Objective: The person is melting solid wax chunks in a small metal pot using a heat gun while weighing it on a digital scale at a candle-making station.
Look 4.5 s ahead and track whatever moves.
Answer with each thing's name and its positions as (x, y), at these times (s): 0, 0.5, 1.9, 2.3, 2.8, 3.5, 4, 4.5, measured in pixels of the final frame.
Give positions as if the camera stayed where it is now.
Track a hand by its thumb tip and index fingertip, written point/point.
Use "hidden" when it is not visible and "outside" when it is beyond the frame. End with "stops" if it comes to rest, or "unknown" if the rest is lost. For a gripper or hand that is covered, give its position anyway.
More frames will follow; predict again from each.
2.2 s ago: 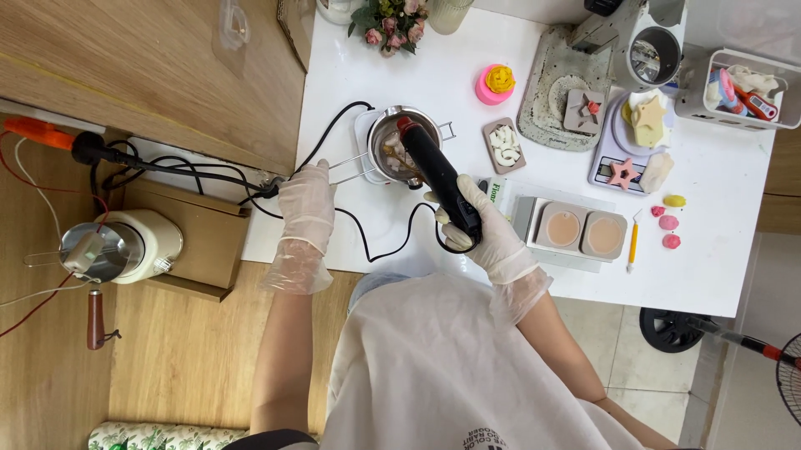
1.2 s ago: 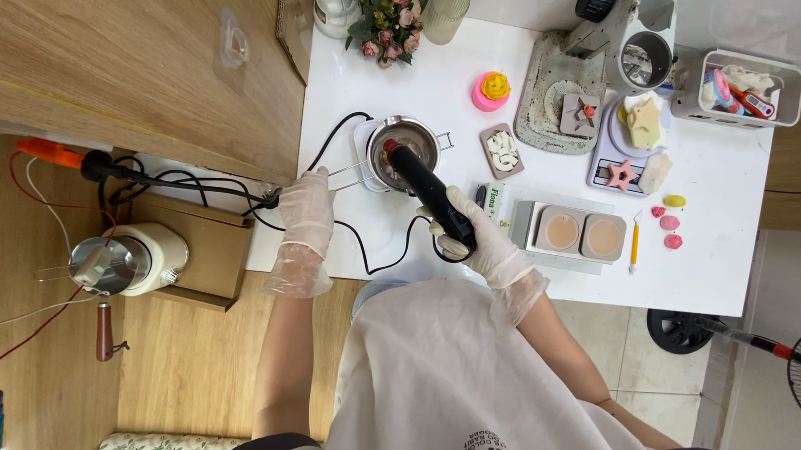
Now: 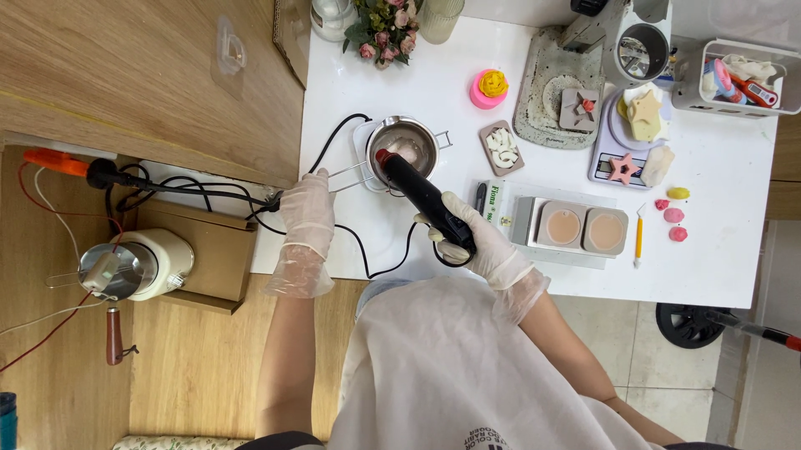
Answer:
left hand: (326, 193)/(320, 177) (319, 189)/(318, 176) (330, 192)/(320, 178) (325, 190)/(319, 175) (349, 207)/(328, 186) (379, 217)/(357, 201) (380, 217)/(357, 201) (381, 212)/(360, 195)

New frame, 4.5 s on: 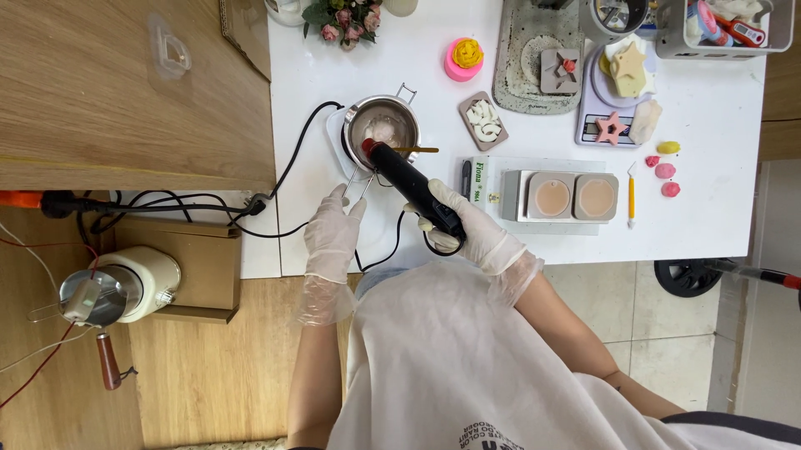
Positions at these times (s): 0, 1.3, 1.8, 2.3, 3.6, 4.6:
black heat gun with red nozzle: (414, 189) (417, 180) (416, 183) (418, 181) (445, 190) (431, 172)
left hand: (363, 203)/(340, 188) (418, 204)/(425, 203) (419, 202)/(426, 203) (418, 205)/(425, 204) (293, 104)/(297, 105) (312, 62)/(314, 64)
right hand: (438, 180)/(407, 213) (447, 178)/(412, 205) (445, 180)/(410, 207) (447, 175)/(411, 205) (481, 188)/(443, 216) (461, 168)/(423, 195)

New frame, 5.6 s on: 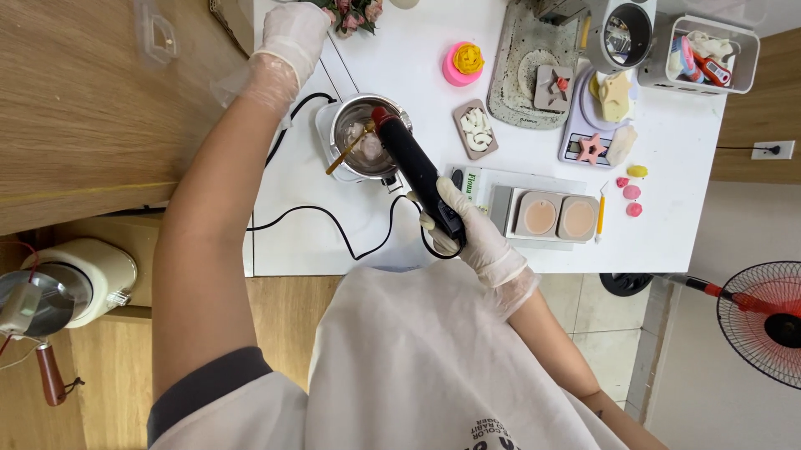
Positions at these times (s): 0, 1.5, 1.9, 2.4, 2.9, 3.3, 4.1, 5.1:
black heat gun with red nozzle: (419, 175) (417, 192) (419, 179) (427, 174) (424, 164) (425, 153) (407, 159) (396, 165)
small metal pot with wire handle: (370, 135) (361, 122) (363, 116) (371, 121) (393, 134) (393, 134) (360, 120) (366, 124)
left hand: (312, 29)/(323, 21) (322, 2)/(320, 5) (333, 4)/outside (452, 111)/(396, 126) unknown
right hand: (446, 180)/(409, 199) (439, 198)/(407, 215) (439, 184)/(407, 203) (440, 175)/(410, 192) (434, 171)/(407, 191) (449, 161)/(415, 180) (434, 165)/(397, 185) (424, 172)/(393, 193)

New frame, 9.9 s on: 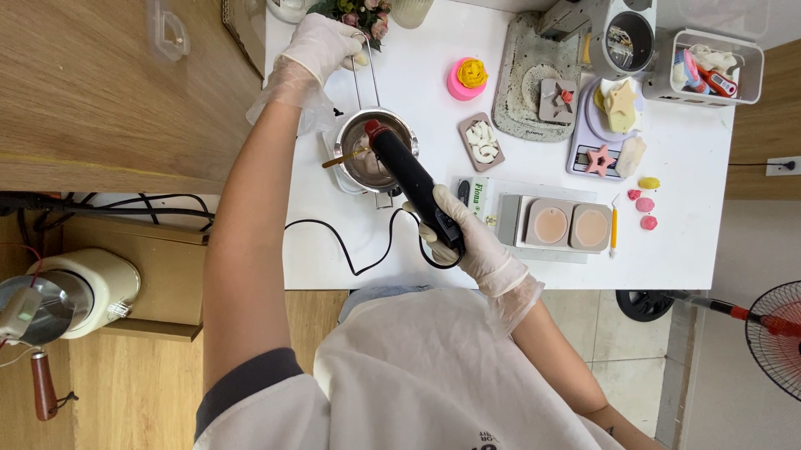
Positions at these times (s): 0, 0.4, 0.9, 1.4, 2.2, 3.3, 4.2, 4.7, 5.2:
black heat gun with red nozzle: (414, 184) (415, 184) (415, 185) (409, 198) (463, 189) (452, 225) (484, 212) (502, 161) (491, 149)
left hand: (361, 52)/(364, 40) (357, 48)/(360, 41) (349, 57)/(353, 51) (343, 53)/(346, 46) (290, 105)/(294, 105) (351, 234)/(354, 226) (361, 235)/(363, 222) stops
right hand: (443, 187)/(403, 211) (444, 185)/(405, 208) (441, 188)/(404, 212) (436, 197)/(400, 223) (496, 192)/(450, 215) (476, 240)/(434, 250) (509, 225)/(485, 241) (542, 150)/(541, 185) (526, 132)/(507, 169)

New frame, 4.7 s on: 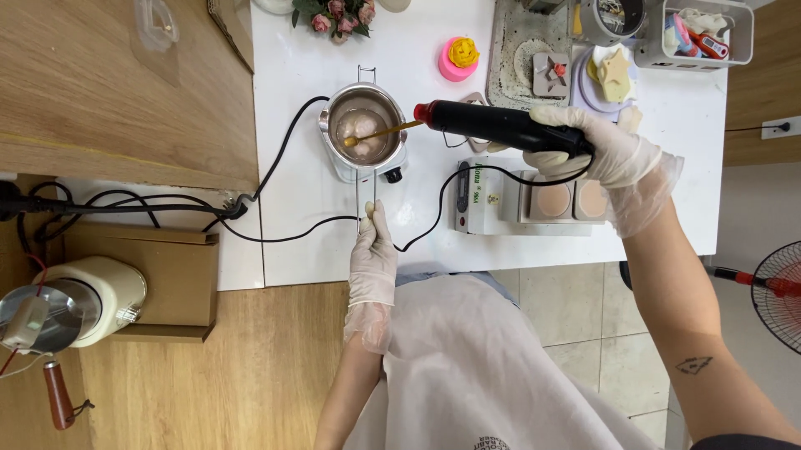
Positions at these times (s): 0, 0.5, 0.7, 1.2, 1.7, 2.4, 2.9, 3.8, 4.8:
black heat gun with red nozzle: (501, 126) (489, 115) (489, 116) (477, 138) (460, 192) (494, 271) (431, 369) (258, 378) (211, 374)
small metal pot with wire handle: (364, 126) (362, 126) (362, 126) (360, 123) (354, 129) (326, 138) stops
left hand: (364, 222)/(365, 209) (364, 221)/(364, 213) (363, 220)/(364, 213) (360, 217)/(362, 205) (343, 216)/(342, 205) (351, 238)/(351, 230) (332, 337)/(330, 311) (271, 348)/(278, 342) (231, 355)/(205, 377)
right hand: (540, 110)/(541, 147) (523, 93)/(507, 134) (521, 94)/(502, 136) (515, 146)/(486, 171) (521, 225)/(459, 228) (551, 303)/(490, 298) (482, 381)/(425, 372) (305, 400)/(309, 367) unknown

